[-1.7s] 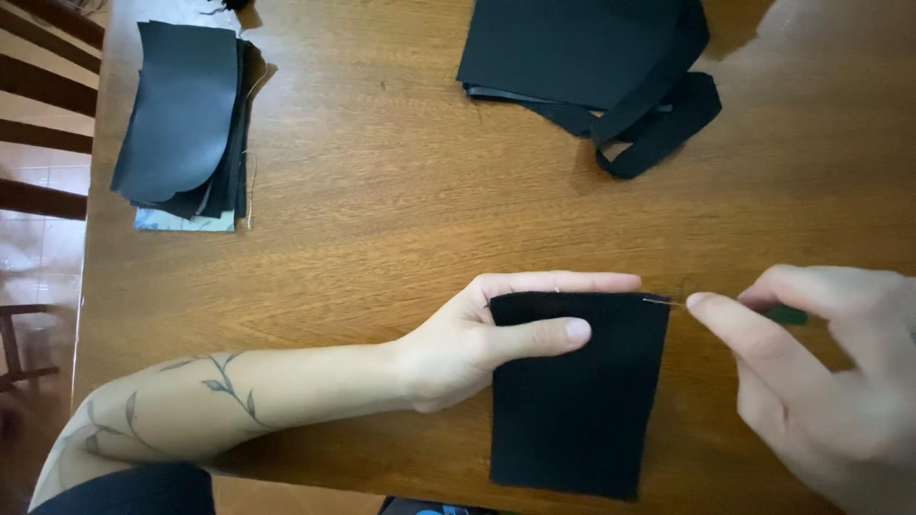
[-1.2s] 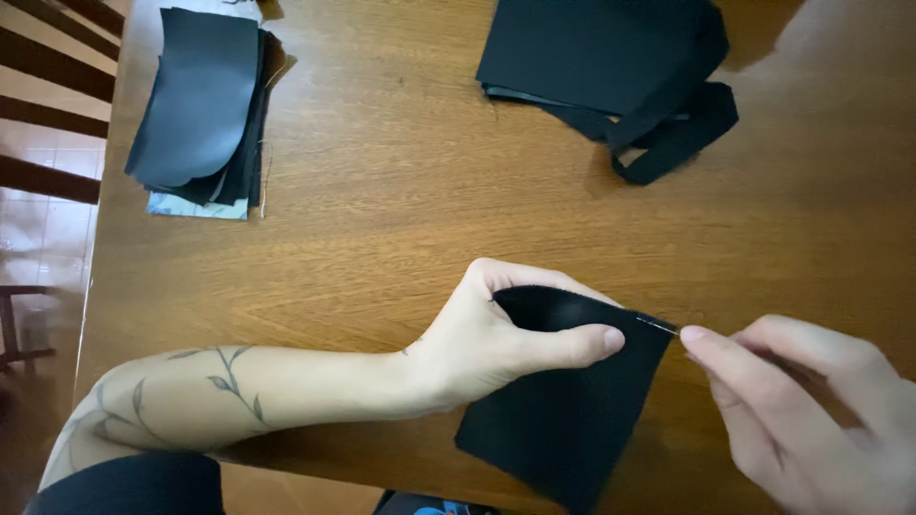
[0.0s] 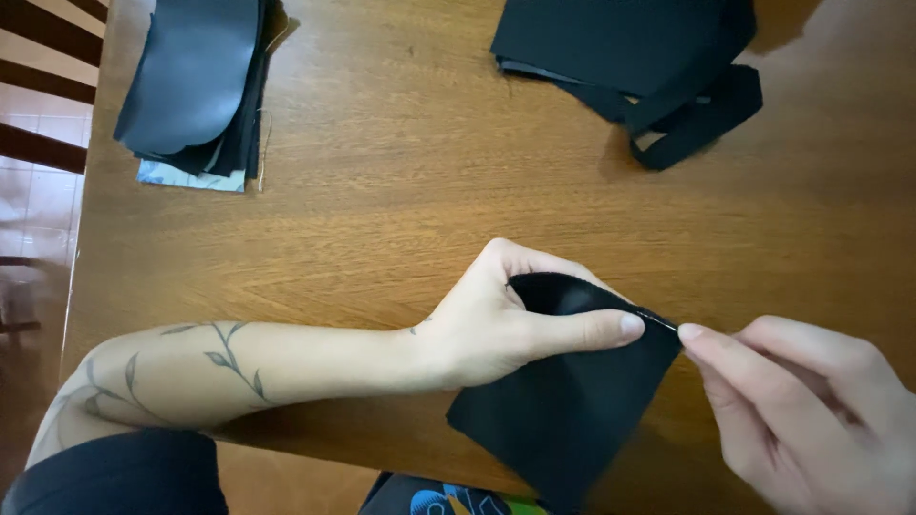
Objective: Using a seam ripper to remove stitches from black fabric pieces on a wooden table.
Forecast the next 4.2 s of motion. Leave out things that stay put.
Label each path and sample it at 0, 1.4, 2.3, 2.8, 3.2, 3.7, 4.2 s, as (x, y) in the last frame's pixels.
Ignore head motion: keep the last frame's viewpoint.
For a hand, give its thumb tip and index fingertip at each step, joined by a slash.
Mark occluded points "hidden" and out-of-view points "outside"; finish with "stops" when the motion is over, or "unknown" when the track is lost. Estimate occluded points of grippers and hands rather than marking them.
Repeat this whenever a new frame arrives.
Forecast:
black fabric piece: (567, 389) (558, 390) (567, 402) (582, 394) (579, 405) (578, 413) (574, 412)
green-handled seam ripper: (668, 326) (652, 336) (632, 316) (649, 320) (629, 323) (613, 317) (679, 318)
left hand: (632, 329)/(638, 327) (632, 354)/(643, 343) (626, 361)/(666, 310) (630, 340)/(659, 332) (637, 359)/(665, 352) (642, 361)/(661, 354) (653, 374)/(615, 370)
right hand: (704, 340)/(692, 326) (688, 359)/(676, 335) (666, 340)/(658, 314) (686, 333)/(678, 314) (666, 342)/(657, 310) (652, 337)/(639, 305) (670, 310)/(655, 287)

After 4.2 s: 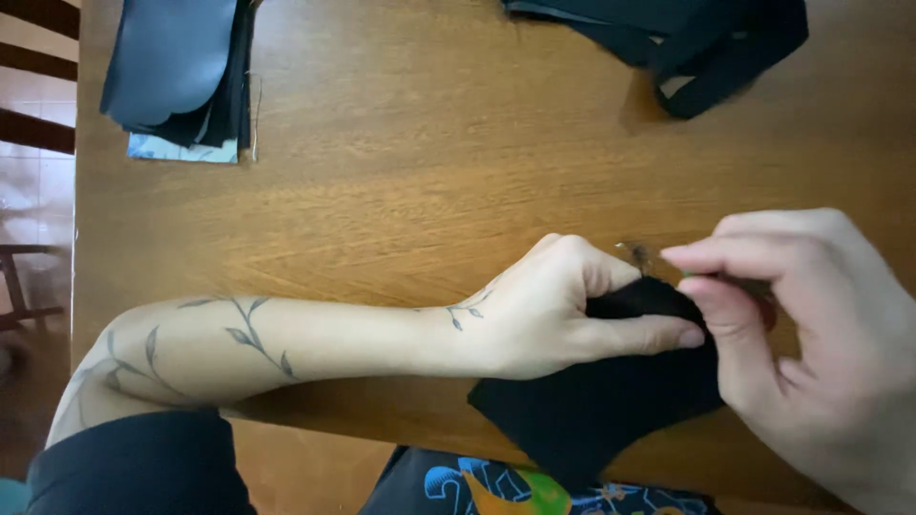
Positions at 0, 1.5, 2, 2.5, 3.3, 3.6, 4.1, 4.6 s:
black fabric piece: (598, 383) (619, 404) (617, 407) (618, 397) (616, 378) (624, 366) (612, 376) (617, 368)
green-handled seam ripper: (716, 279) hidden hidden hidden (825, 279) (846, 259) (847, 308) (814, 300)
left hand: (686, 340)/(642, 338) (660, 346)/(702, 326) (660, 347)/(705, 328) (661, 340)/(710, 313) (669, 335)/(635, 335) (671, 326)/(597, 323) (669, 325)/(681, 320) (668, 327)/(606, 328)

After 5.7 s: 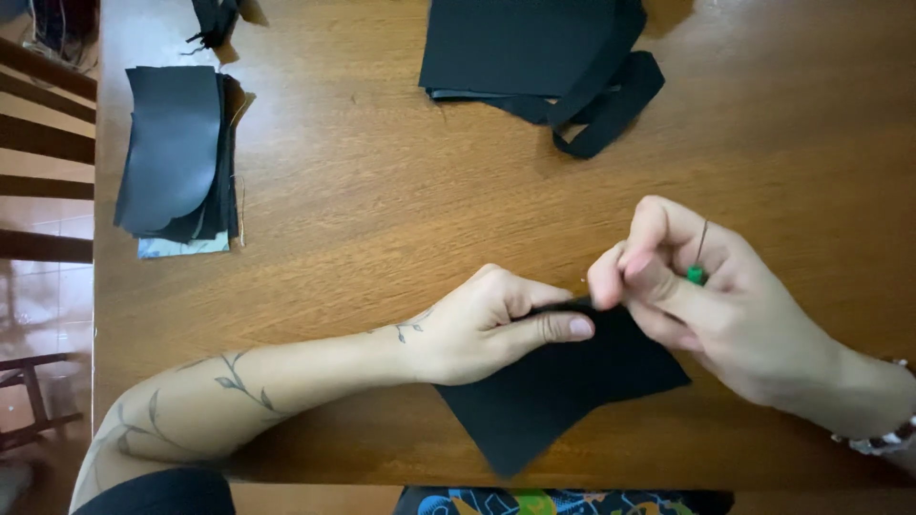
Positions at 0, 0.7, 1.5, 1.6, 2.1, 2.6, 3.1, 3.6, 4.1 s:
black fabric piece: (558, 378) (558, 357) (574, 364) (523, 326) (552, 341) (561, 362) (596, 381) (587, 389) (586, 383)
green-handled seam ripper: (696, 272) (802, 233) (816, 218) (817, 216) (825, 208) (749, 287) (701, 314) (807, 228) (698, 351)
long black thread strand: hidden (641, 260) (654, 191) (656, 183) (664, 142) (680, 170) stops
left hand: (584, 332)/(562, 350) (576, 302)/(590, 327) (575, 321)/(547, 339) (545, 282)/(535, 313) (563, 277)/(580, 262) (582, 295)/(590, 277) (591, 309)/(536, 328) (587, 317)/(539, 337) (582, 293)/(593, 314)
right hand: (626, 259)/(647, 281) (689, 219)/(706, 238) (692, 282)/(688, 292) (863, 212)/(843, 238) (702, 216)/(681, 167) (625, 294)/(627, 283) (615, 268)/(620, 272) (678, 207)/(674, 234) (613, 285)/(620, 276)

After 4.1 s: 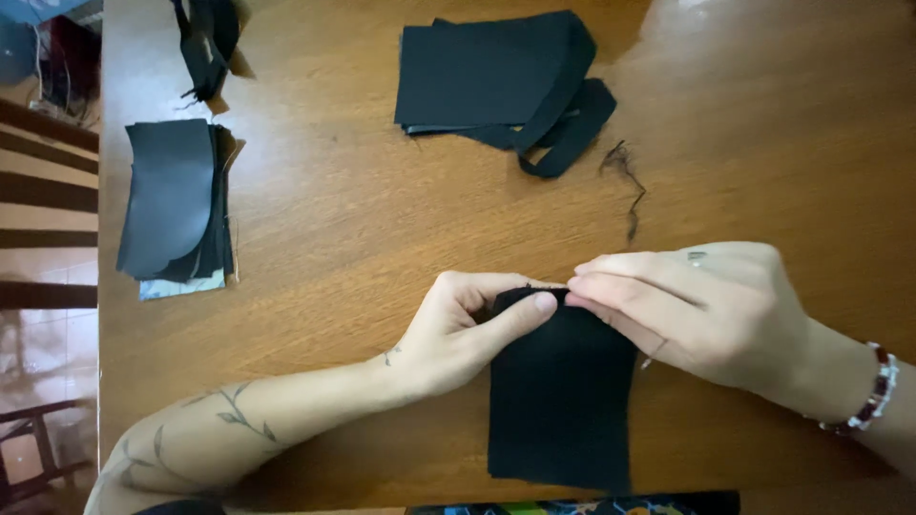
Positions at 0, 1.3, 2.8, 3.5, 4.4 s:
black fabric piece: (561, 389) (540, 396) (530, 391) (514, 414) (509, 423)
green-handled seam ripper: (657, 351) (694, 327) (746, 273) (687, 314) hidden
left hand: (551, 304)/(564, 323) (560, 342)/(579, 304) (556, 334)/(550, 336) (564, 358)/(551, 356) (554, 398)/(508, 386)
right hand: (577, 295)/(582, 286) (595, 309)/(605, 301) (652, 235)/(653, 252) (629, 312)/(638, 344) (589, 373)/(670, 380)

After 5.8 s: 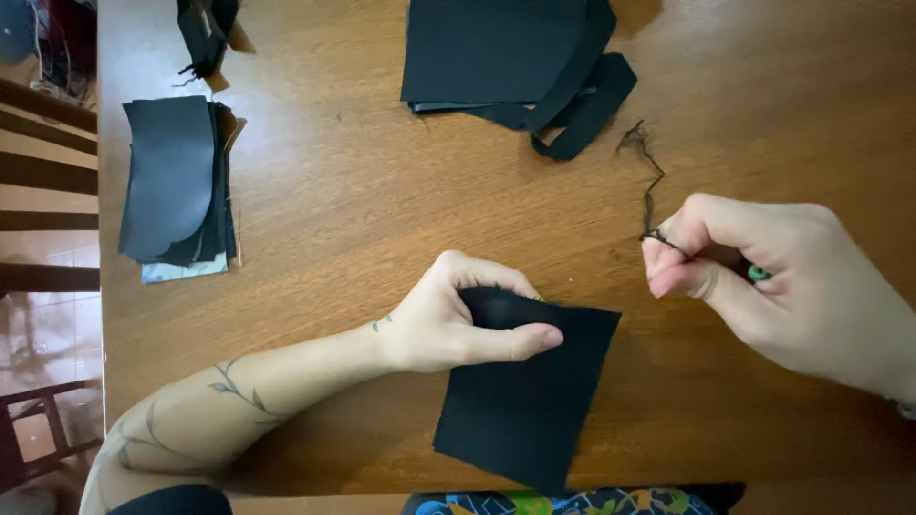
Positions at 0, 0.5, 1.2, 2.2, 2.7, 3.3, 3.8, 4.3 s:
black fabric piece: (522, 391) (525, 404) (498, 403) (504, 395) (507, 405) (504, 381) (515, 390) (526, 411)
green-handled seam ripper: (756, 273) (709, 303) (890, 200) (705, 312) (684, 292) (691, 305) (699, 318) (710, 305)
tangled black thread: (664, 243) (614, 290) (802, 139) (624, 345) (600, 279) (804, 171) (596, 261) (620, 344)
left hand: (556, 339)/(531, 344) (569, 353)/(534, 353) (549, 362)/(541, 358) (558, 374)/(553, 331) (560, 372)/(529, 346) (550, 362)/(546, 336) (560, 360)/(562, 335) (561, 363)/(515, 360)
right hand: (656, 274)/(677, 289) (635, 295)/(653, 317) (788, 164)/(804, 187) (627, 350)/(635, 379) (615, 297)/(639, 324) (875, 106)/(848, 127) (609, 351)/(572, 268) (627, 324)/(634, 356)

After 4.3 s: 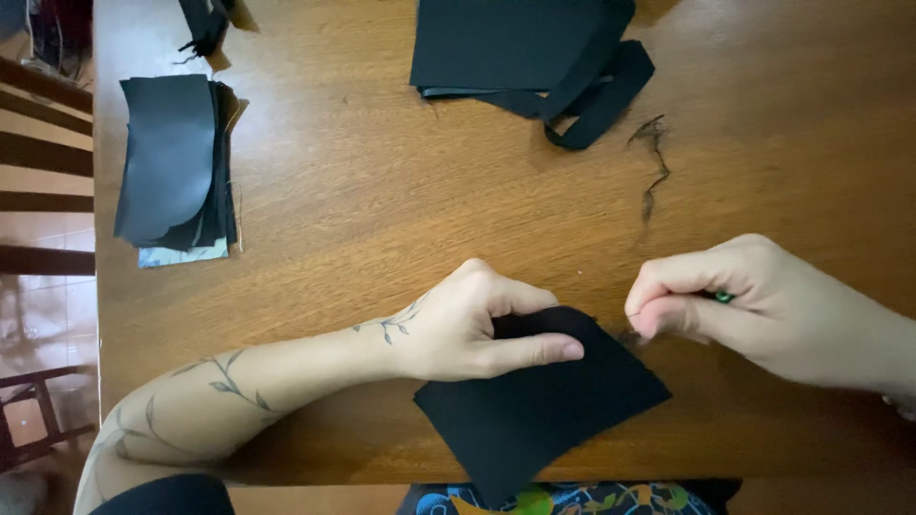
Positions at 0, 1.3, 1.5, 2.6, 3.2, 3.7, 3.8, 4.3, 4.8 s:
black fabric piece: (535, 401) (512, 399) (521, 400) (515, 404) (494, 390) (523, 413) (529, 410) (543, 397) (630, 385)
green-handled seam ripper: (723, 298) hidden hidden (881, 153) (792, 412) (898, 106) outside outside outside
tangled black thread: (631, 335) hidden hidden (719, 186) (738, 179) (814, 9) outside hidden hidden
left hand: (573, 353)/(524, 350) (563, 361)/(506, 343) (566, 362)/(509, 345) (565, 363)/(517, 347) (518, 344)/(521, 349) (559, 380)/(576, 383) (564, 379)/(568, 383) (576, 367)/(573, 380) (649, 307)/(652, 308)

